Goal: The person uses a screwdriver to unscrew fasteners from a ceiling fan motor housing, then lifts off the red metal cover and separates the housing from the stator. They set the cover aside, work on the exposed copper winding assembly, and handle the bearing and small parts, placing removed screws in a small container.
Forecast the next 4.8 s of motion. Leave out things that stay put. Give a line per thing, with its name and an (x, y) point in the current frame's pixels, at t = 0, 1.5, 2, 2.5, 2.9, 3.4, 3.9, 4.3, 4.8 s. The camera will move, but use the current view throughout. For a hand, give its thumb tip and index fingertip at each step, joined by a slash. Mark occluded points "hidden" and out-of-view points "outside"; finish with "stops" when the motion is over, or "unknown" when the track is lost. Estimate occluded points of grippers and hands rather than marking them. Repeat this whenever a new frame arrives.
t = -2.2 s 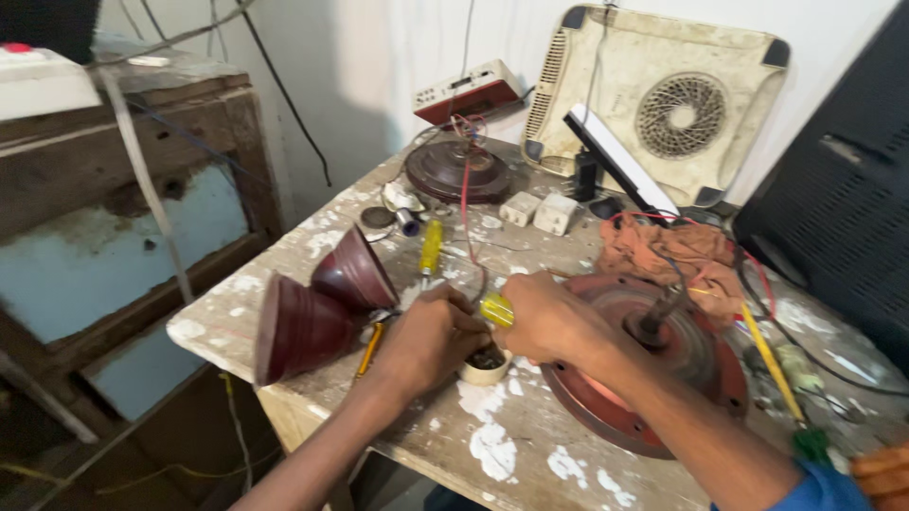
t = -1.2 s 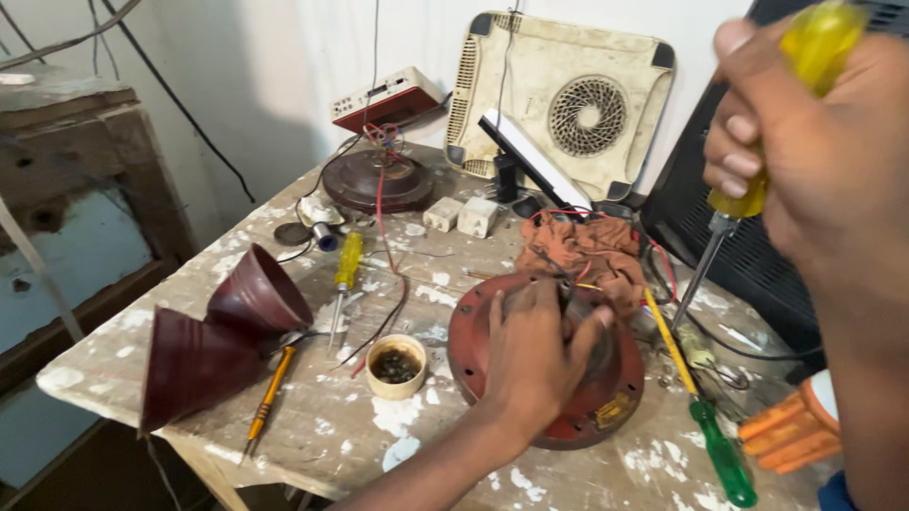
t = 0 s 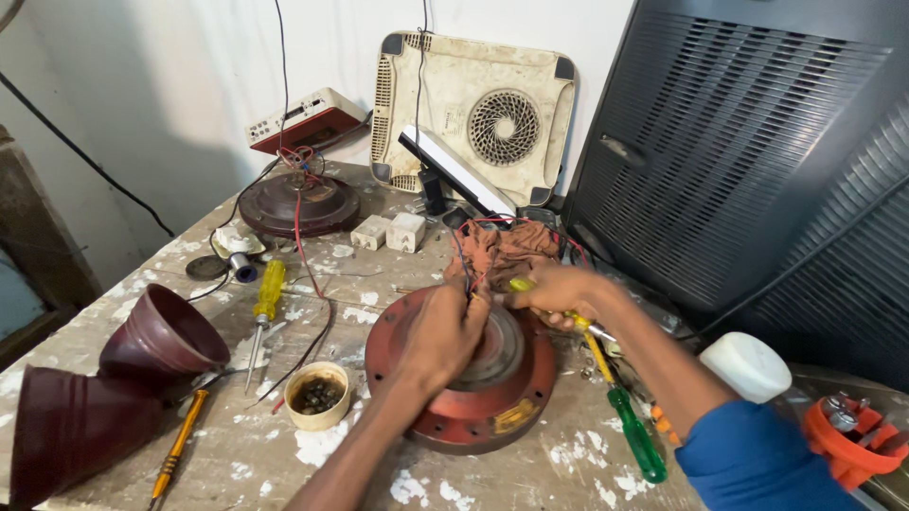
large yellow-handled screwdriver: (571, 315) (572, 312) (579, 311) (542, 254) (555, 281) (560, 284) (550, 288) stops
red ceiling fan motor housing: (462, 366) (467, 353) (461, 344) (450, 356) (449, 358) (450, 362) (450, 358) (452, 352) (452, 346)
left hand: (485, 287)/(469, 301) (475, 333)/(457, 310) (463, 332)/(457, 301) (450, 345)/(452, 306) (488, 346)/(478, 289) (479, 341)/(476, 301) (480, 337)/(475, 298) (479, 334)/(479, 292) (496, 322)/(468, 207)
right hand: (505, 304)/(529, 306) (507, 300)/(523, 302) (509, 286)/(529, 293) (548, 171)/(555, 176) (553, 211)/(562, 206) (596, 182)/(583, 214) (576, 185)/(565, 216) (581, 180)/(571, 209) (559, 187)/(558, 205)

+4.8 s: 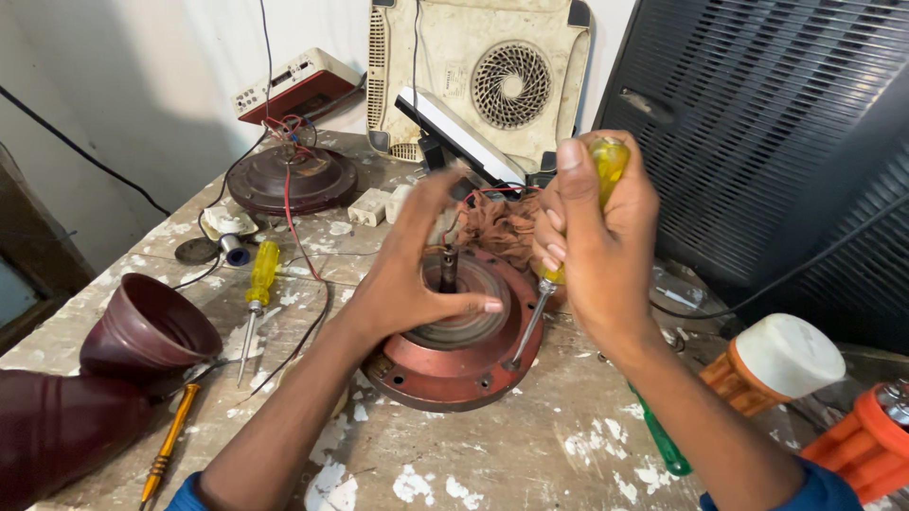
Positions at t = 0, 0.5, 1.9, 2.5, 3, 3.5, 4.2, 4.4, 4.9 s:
large yellow-handled screwdriver: (558, 265) (542, 255) (547, 250) (548, 248) (538, 246) (551, 251) (549, 251) (553, 249) (545, 248)
left hand: (497, 306)/(463, 174) (529, 352)/(500, 337) (519, 362)/(516, 348) (523, 336)/(528, 342) (519, 342)/(521, 329) (512, 360)/(536, 342) (514, 367)/(516, 341) (511, 369)/(519, 348) (501, 367)/(508, 349)
right hand: (571, 148)/(569, 170) (536, 162)/(556, 169) (552, 172)/(549, 137) (550, 196)/(540, 144) (531, 210)/(541, 126) (567, 197)/(548, 144) (543, 204)/(543, 136) (565, 205)/(561, 132) (547, 217)/(540, 123)

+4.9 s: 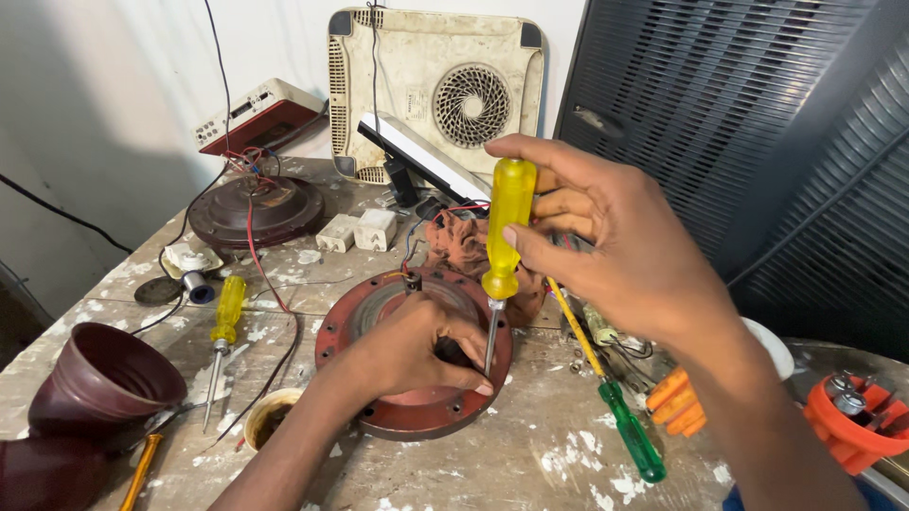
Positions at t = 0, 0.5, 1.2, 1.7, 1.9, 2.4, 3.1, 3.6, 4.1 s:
left hand: (475, 386)/(480, 367) (477, 408)/(486, 369) (464, 386)/(482, 360) (455, 393)/(489, 366) (453, 392)/(490, 365) (459, 389)/(480, 369) (453, 385)/(487, 362) (451, 392)/(486, 372) (455, 394)/(490, 375)
right hand: (501, 242)/(488, 151) (512, 261)/(487, 175) (482, 247)/(487, 171) (501, 250)/(509, 178) (495, 257)/(492, 179) (506, 232)/(514, 168) (482, 252)/(490, 170) (484, 247)/(485, 160) (496, 237)/(509, 163)

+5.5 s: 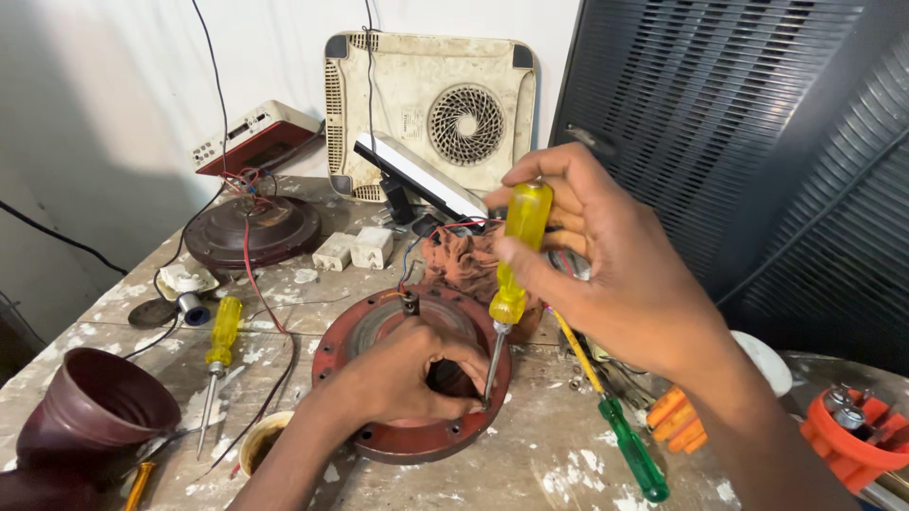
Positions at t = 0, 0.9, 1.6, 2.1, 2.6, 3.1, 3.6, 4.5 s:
right hand: (493, 249)/(503, 179) (487, 262)/(481, 189) (498, 248)/(499, 173) (486, 258)/(478, 183) (479, 258)/(477, 176) (479, 257)/(482, 168) (489, 250)/(497, 179) (505, 248)/(494, 181)

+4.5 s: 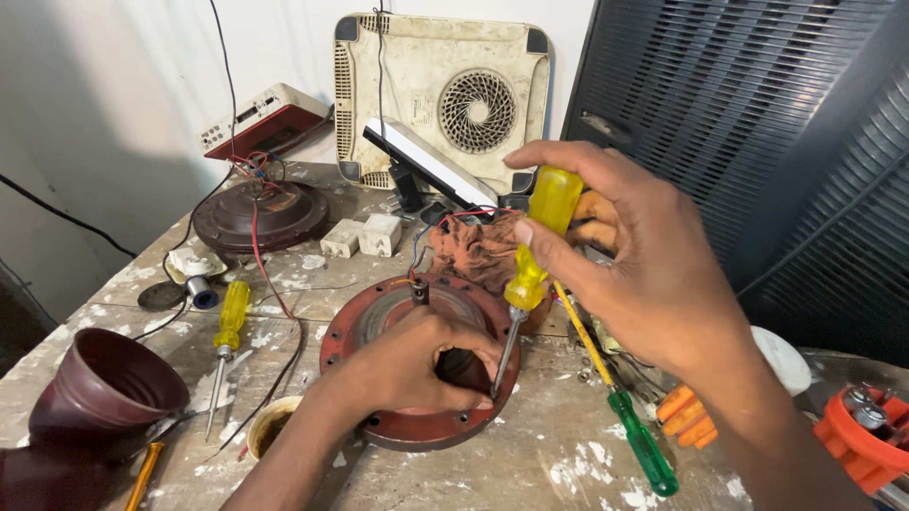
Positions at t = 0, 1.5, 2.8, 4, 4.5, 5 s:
large yellow-handled screwdriver: (528, 282) (547, 298) (546, 277) (460, 358) (457, 346) (455, 346)
small metal screw: (493, 393) (462, 308) (458, 276) (373, 350) hidden hidden
left hand: (474, 406)/(501, 369) (448, 310)/(462, 281) (446, 296)/(450, 262) (365, 373)/(371, 342) (280, 424)/(283, 393) (308, 417)/(292, 395)
right hand: (520, 235)/(511, 166) (474, 333)/(450, 283) (472, 295)/(461, 258) (400, 364)/(398, 332) (404, 358)/(409, 333) (404, 357)/(404, 334)

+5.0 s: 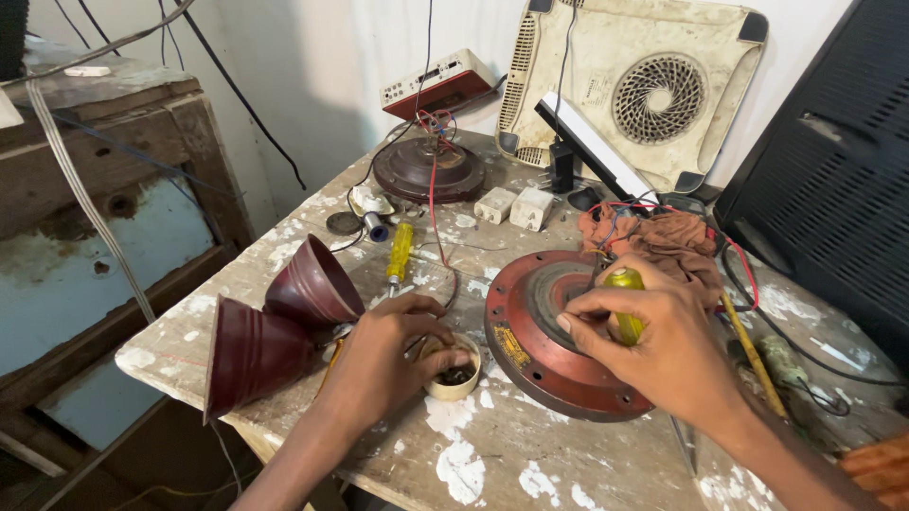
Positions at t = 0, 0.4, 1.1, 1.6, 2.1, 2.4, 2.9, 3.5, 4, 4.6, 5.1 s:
large yellow-handled screwdriver: (632, 332) (710, 302) (735, 393) (741, 384) (755, 333) (728, 343) (718, 354) (731, 332) stops
left hand: (460, 361)/(447, 338) (531, 343)/(522, 301) (600, 288)/(578, 294) (609, 312)/(560, 258) (601, 301)/(559, 275) (603, 304)/(563, 274) (558, 366)/(561, 240) (511, 409)/(526, 252) (519, 406)/(525, 256) (548, 422)/(518, 261) (509, 403)/(532, 234)
right hand: (566, 330)/(569, 309) (633, 283)/(640, 264) (629, 335)/(647, 317) (663, 300)/(666, 291) (741, 251)/(733, 238) (705, 278)/(699, 256) (667, 282)/(670, 274) (654, 433)/(628, 266) (666, 409)/(625, 272) (678, 407)/(615, 271) (667, 436)/(621, 266)

